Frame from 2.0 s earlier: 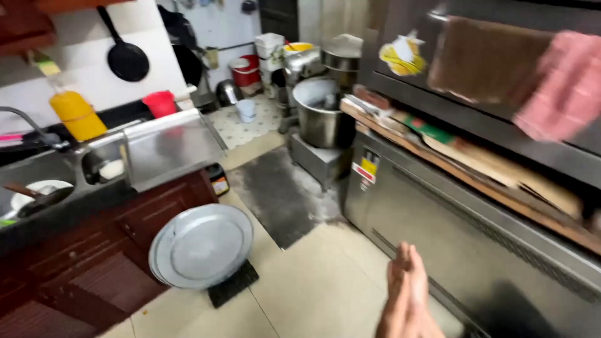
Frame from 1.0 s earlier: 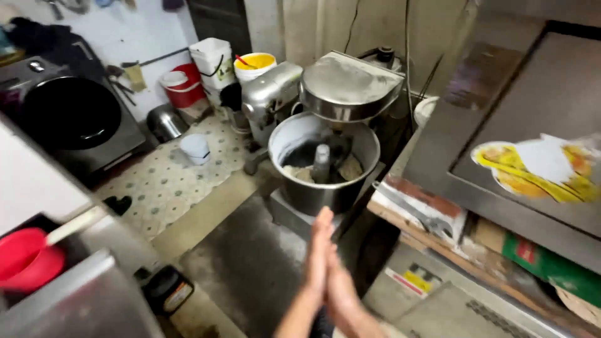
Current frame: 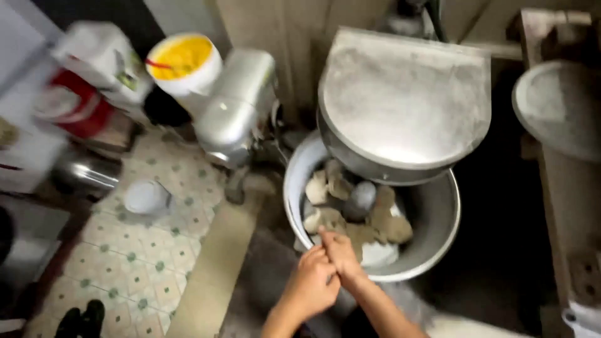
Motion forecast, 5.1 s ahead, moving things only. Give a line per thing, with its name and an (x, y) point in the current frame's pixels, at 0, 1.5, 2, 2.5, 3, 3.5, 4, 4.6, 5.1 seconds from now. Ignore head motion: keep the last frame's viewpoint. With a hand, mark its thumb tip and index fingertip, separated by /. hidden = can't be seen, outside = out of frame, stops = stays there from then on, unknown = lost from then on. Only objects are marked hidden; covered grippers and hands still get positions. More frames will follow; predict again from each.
small pale dough bit: hidden hidden hidden (389, 223) (376, 219) (361, 204) (405, 206) (388, 199) (368, 196)
right hand: (321, 229)/(327, 248) (367, 266)/(370, 270) (342, 240)/(345, 247) (387, 233)/(379, 231) (385, 219)/(390, 209) (370, 196)/(362, 204) (414, 202)/(400, 195) (389, 202)/(390, 198) (365, 199)/(360, 204)

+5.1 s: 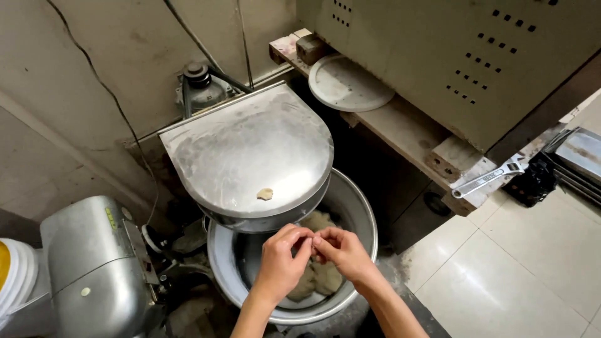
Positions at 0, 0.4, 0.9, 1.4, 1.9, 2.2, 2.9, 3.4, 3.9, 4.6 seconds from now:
small pale dough bit: (314, 236) (317, 234) (326, 231) (317, 238) (323, 237) (323, 238) (328, 236) stops
left hand: (311, 239)/(314, 240) (260, 193)/(258, 190) (264, 202)/(264, 185) (315, 238)/(319, 238) (320, 239)/(323, 239) (321, 240)/(324, 239) (325, 241)/(329, 233) (324, 238)/(324, 238) (327, 241)/(325, 245) (325, 242)/(326, 237)
right hand: (314, 239)/(313, 246) (317, 233)/(314, 236) (328, 228)/(326, 232) (319, 236)/(314, 239) (324, 235)/(320, 241) (323, 239)/(316, 239) (329, 236)/(324, 234) (328, 233)/(323, 232) (331, 233)/(329, 232) (332, 233)/(330, 236)

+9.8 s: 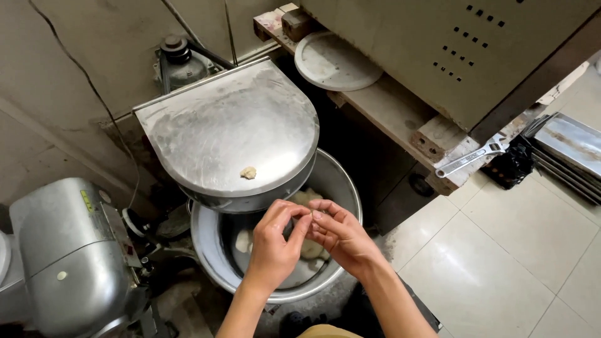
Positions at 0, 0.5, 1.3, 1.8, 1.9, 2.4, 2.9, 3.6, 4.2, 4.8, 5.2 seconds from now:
small pale dough bit: (311, 213) (312, 215) (311, 220) (312, 222) (313, 223) (310, 228) (314, 227) (254, 230) hidden hidden hidden
small beige dough piece: (248, 173) (248, 173) (248, 173) (248, 173) (248, 173) (248, 173) (248, 173) (248, 173) (248, 173) (285, 202) (278, 206)
left hand: (307, 216)/(308, 215) (307, 217)/(309, 216) (306, 221)/(311, 221) (302, 223)/(308, 221) (305, 227)/(310, 222) (310, 233)/(309, 228) (317, 232)/(318, 218) (261, 232)/(258, 227) (235, 198)/(238, 188) (281, 204)/(285, 196) (283, 213)/(286, 197)
right hand: (314, 215)/(311, 206) (315, 213)/(313, 205) (315, 217)/(312, 211) (316, 219)/(314, 212) (316, 218)/(314, 211) (316, 223)/(311, 220) (316, 221)/(312, 218) (327, 183)/(321, 188) (341, 201)/(334, 203) (297, 199)/(290, 204) (282, 210)/(280, 212)

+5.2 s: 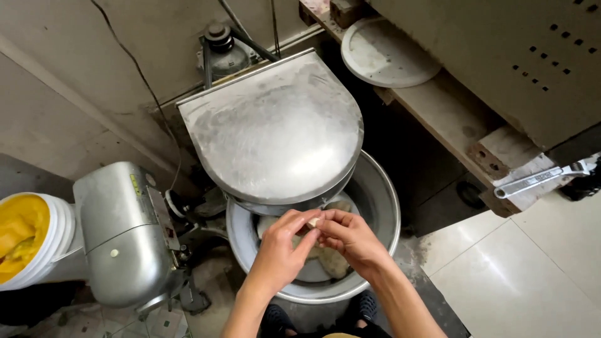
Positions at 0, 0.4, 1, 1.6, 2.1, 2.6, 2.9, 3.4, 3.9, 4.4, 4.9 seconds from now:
small beige dough piece: (313, 222) (316, 219) (287, 180) stops
small pale dough bit: hidden hidden (333, 209) (332, 208) (320, 211) (324, 215) (324, 217) (326, 219) (327, 218) (325, 216) (327, 212)
left hand: (317, 230)/(322, 212) (317, 222)/(325, 210) (291, 182)/(293, 178) (318, 204)/(318, 188) (317, 212)/(323, 207) (321, 217)/(326, 215) (324, 220)/(329, 215) (327, 222)/(333, 215) (327, 219)/(329, 217) (318, 219)/(325, 215) (325, 213)/(325, 213)
right hand: (316, 222)/(313, 223) (320, 220)/(319, 221) (337, 208)/(329, 216) (336, 207)/(331, 204) (322, 214)/(320, 214) (325, 216)/(321, 217) (325, 215)/(324, 214) (329, 217)/(329, 217) (328, 220)/(323, 218) (329, 216)/(318, 212) (331, 210)/(322, 210)

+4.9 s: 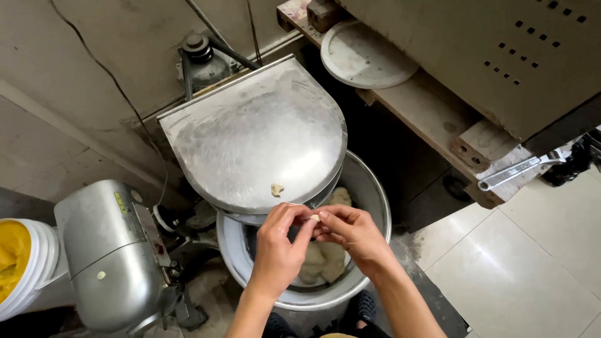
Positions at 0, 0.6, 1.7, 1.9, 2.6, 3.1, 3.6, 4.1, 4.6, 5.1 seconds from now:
right hand: (319, 214)/(311, 215) (322, 211)/(317, 212) (322, 213)/(318, 201) (321, 213)/(316, 216) (321, 214)/(316, 211) (324, 213)/(318, 218) (323, 215)/(321, 217) (322, 213)/(317, 208) (324, 210)/(322, 215) (322, 213)/(320, 216)

